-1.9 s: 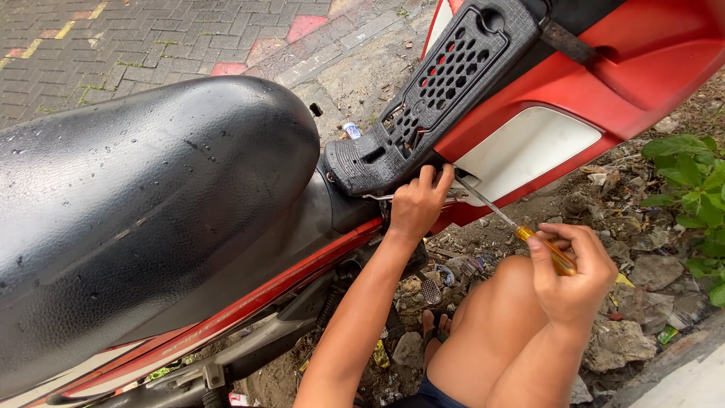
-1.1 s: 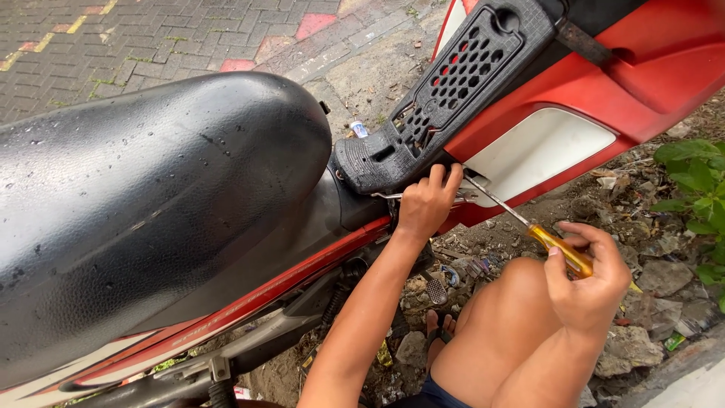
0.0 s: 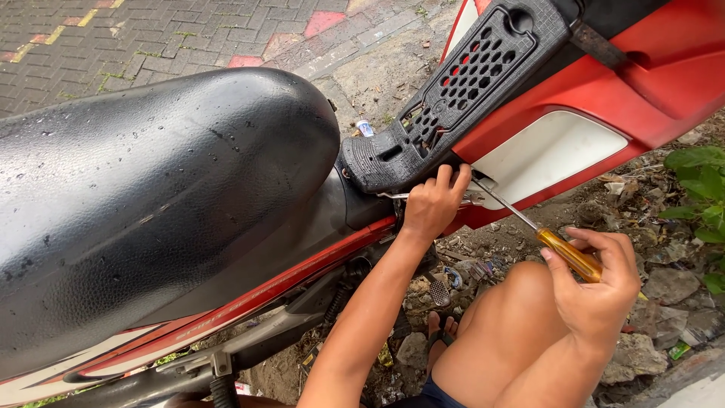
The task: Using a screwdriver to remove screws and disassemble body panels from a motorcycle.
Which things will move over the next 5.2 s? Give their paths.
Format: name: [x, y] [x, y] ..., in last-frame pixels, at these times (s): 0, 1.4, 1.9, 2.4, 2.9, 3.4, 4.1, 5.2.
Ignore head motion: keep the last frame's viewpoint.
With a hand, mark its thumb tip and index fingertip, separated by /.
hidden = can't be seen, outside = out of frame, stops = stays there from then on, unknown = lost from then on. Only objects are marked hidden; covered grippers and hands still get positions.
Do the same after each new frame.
yellow-handled screwdriver: [538, 230] [539, 230] [537, 233] [540, 230] [538, 233] [542, 230] [542, 229] [564, 228]
right hand: [547, 246]/[573, 233] [559, 243]/[576, 230] [579, 244]/[570, 229] [567, 248]/[578, 234] [587, 251]/[569, 231] [577, 248]/[585, 232] [564, 246]/[581, 233] [606, 246]/[612, 245]

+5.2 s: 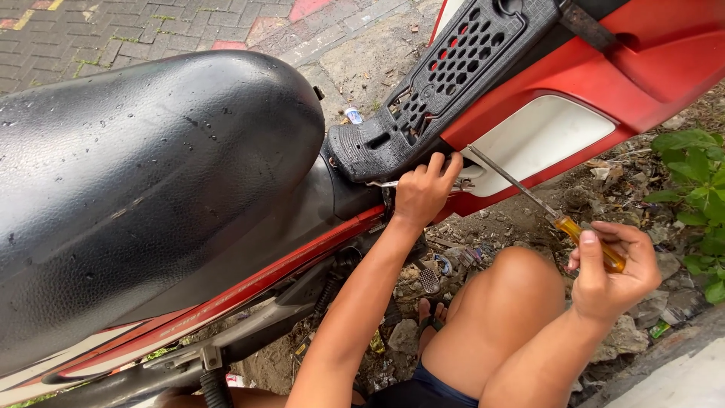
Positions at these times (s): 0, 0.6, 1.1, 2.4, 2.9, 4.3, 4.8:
yellow-handled screwdriver: [551, 213] [554, 210] [553, 207] [547, 212] [531, 215] stops
left hand: [442, 162]/[454, 154] [446, 156]/[447, 155] [458, 154]/[445, 163] [451, 162]/[443, 156] stops
right hand: [592, 230]/[597, 229] [594, 229]/[600, 229] [593, 227]/[600, 228] [578, 226]/[588, 226] [562, 226]/[572, 232] [556, 226]/[568, 232] [554, 223]/[567, 230]

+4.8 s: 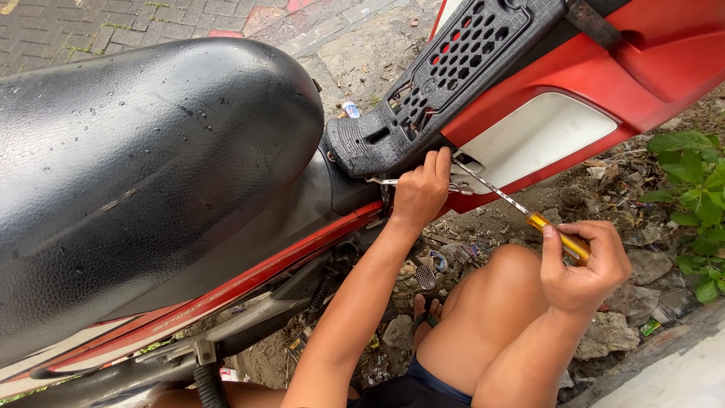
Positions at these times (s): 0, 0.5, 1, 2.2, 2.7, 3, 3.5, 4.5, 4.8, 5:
bunch of metal wrenches: [397, 181] [397, 182] [395, 182] [415, 170] stops
right hand: [553, 223]/[566, 229] [551, 224]/[564, 232] [558, 229]/[571, 236] [565, 233]/[579, 239] [559, 228]/[573, 236] [558, 227]/[572, 236] [553, 225]/[565, 234] [559, 227]/[572, 236] stops

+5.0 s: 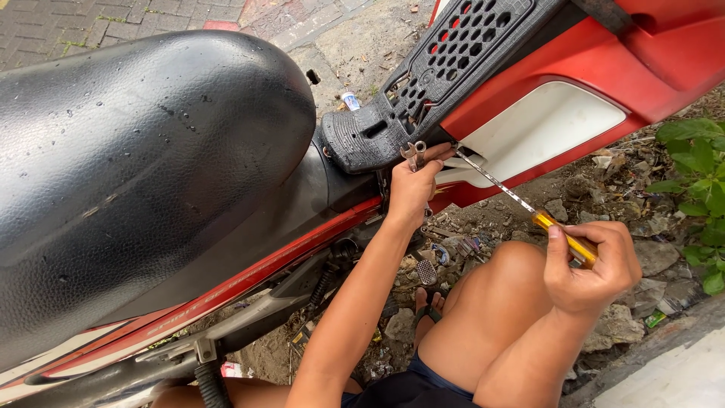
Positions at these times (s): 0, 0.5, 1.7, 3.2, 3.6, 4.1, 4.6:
yellow-handled screwdriver: [530, 210] [533, 208] [570, 208] [626, 230] [557, 215] [538, 211] [535, 212]
bunch of metal wrenches: [416, 165] [417, 166] [418, 166] [441, 184] [420, 170] [424, 166] [424, 164]
left hand: [439, 163]/[449, 146] [439, 163]/[449, 147] [441, 167]/[453, 156] [467, 171]/[463, 159] [449, 158]/[451, 156] stops
right hand: [559, 222]/[574, 232] [562, 221]/[576, 230] [607, 235]/[617, 241] [669, 265]/[667, 270] [598, 236]/[607, 242] [571, 224]/[581, 232] [566, 224]/[578, 232]

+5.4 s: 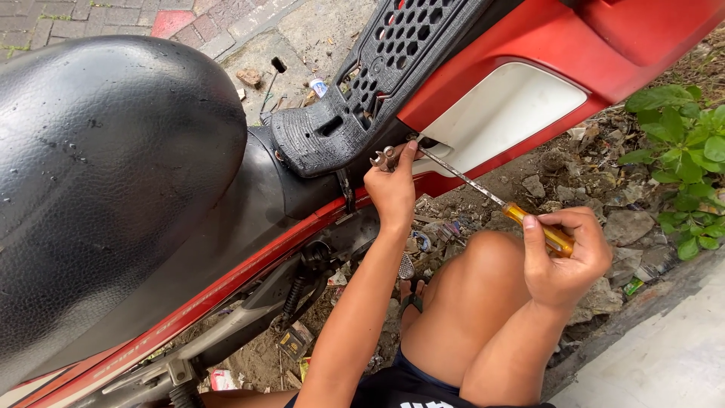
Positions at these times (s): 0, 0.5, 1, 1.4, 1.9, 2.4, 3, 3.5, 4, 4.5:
yellow-handled screwdriver: [502, 204] [504, 202] [493, 202] [488, 206] [463, 218] [453, 216] [458, 216] [463, 211] [459, 216] [458, 215]
bunch of metal wrenches: [384, 162] [389, 161] [389, 159] [383, 158] [393, 166] [397, 176] [405, 181] stops
left hand: [412, 145]/[414, 145] [410, 143]/[422, 156] [408, 144]/[421, 153] [407, 145]/[420, 151] [416, 158]/[427, 153] [436, 172]/[433, 167] [441, 179]/[442, 180] [445, 175]/[446, 175] [448, 176]/[428, 188] [447, 177]/[432, 185]
right hand: [531, 215]/[545, 221] [536, 216]/[548, 222] [524, 214]/[537, 220] [500, 230]/[513, 224] [479, 239]/[475, 230] [456, 251]/[473, 214] [454, 243]/[470, 213] [492, 230]/[474, 225] [472, 243]/[467, 223] [449, 249]/[474, 209]

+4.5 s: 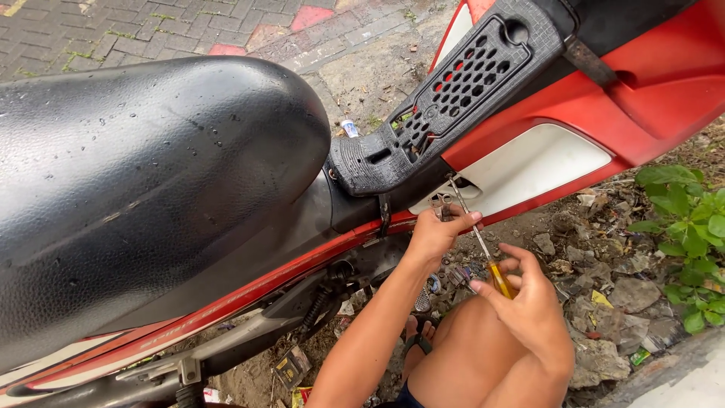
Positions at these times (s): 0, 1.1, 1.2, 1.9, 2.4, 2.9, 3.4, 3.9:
bunch of metal wrenches: [442, 210] [439, 209] [440, 207] [437, 205] [437, 205] [433, 207] [425, 222] [442, 223]
left hand: [479, 215]/[465, 221] [475, 211]/[472, 210] [478, 211]/[465, 213] [477, 207]/[458, 214] [474, 206]/[458, 208] [463, 204]/[475, 198] [455, 225]/[464, 218] [476, 214]/[474, 214]
right hand: [477, 281]/[501, 248] [487, 268]/[501, 243] [476, 283]/[504, 243] [485, 281]/[505, 250] [479, 281]/[498, 249] [478, 271]/[488, 255] [486, 258]/[468, 253] [497, 287]/[514, 264]

